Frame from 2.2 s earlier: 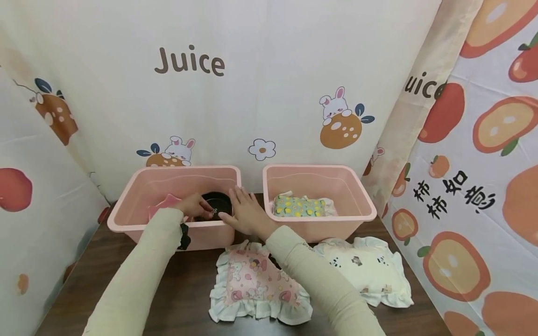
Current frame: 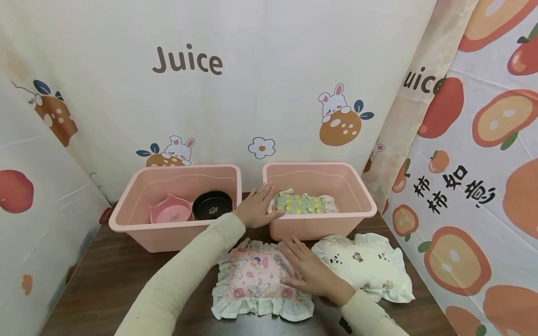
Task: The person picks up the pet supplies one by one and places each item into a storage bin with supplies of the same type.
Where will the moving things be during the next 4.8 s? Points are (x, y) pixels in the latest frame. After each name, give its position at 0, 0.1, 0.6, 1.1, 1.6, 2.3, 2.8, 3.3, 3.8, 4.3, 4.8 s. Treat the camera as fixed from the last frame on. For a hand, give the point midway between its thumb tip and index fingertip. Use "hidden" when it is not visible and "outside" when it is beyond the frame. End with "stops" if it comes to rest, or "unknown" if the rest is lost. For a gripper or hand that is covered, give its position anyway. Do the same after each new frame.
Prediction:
pink ruffled pillow: (262, 278) (262, 278) (262, 278) (263, 278) (263, 278) (265, 286) (282, 290) (318, 278) (350, 258) (346, 214) (335, 175)
right hand: (280, 265) (277, 270) (267, 276) (266, 278) (265, 277) (270, 282) (289, 284) (329, 279) (363, 262) (363, 220) (348, 178)

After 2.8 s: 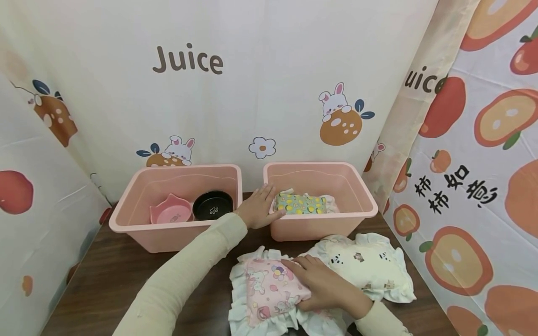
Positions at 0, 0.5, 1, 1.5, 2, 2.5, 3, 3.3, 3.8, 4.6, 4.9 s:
pink ruffled pillow: (283, 290) (320, 279) (352, 259) (347, 214) (336, 175) (322, 182) (311, 194) (309, 197) (307, 199) (304, 200) (301, 200)
right hand: (290, 284) (330, 280) (364, 263) (365, 220) (349, 178) (326, 180) (315, 192) (311, 197) (311, 200) (308, 201) (304, 200)

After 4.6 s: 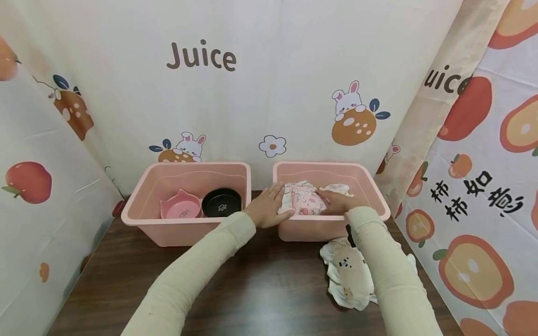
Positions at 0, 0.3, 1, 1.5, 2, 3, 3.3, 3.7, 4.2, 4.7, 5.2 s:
right hand: (318, 202) (314, 201) (314, 200) (326, 193) (353, 205) (370, 267) (368, 275) (364, 275) (364, 276) (364, 276) (365, 272)

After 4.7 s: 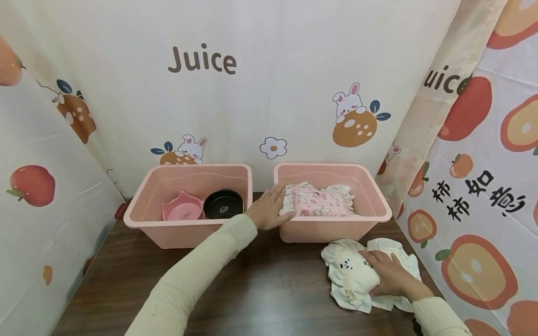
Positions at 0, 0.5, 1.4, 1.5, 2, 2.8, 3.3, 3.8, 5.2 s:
cream ruffled pillow with bear print: (370, 273) (370, 271) (377, 274) (380, 274) (382, 258) (364, 208) (344, 186) (330, 187) (321, 197)
right hand: (366, 277) (368, 273) (375, 275) (375, 274) (378, 257) (363, 207) (343, 184) (331, 185) (319, 198)

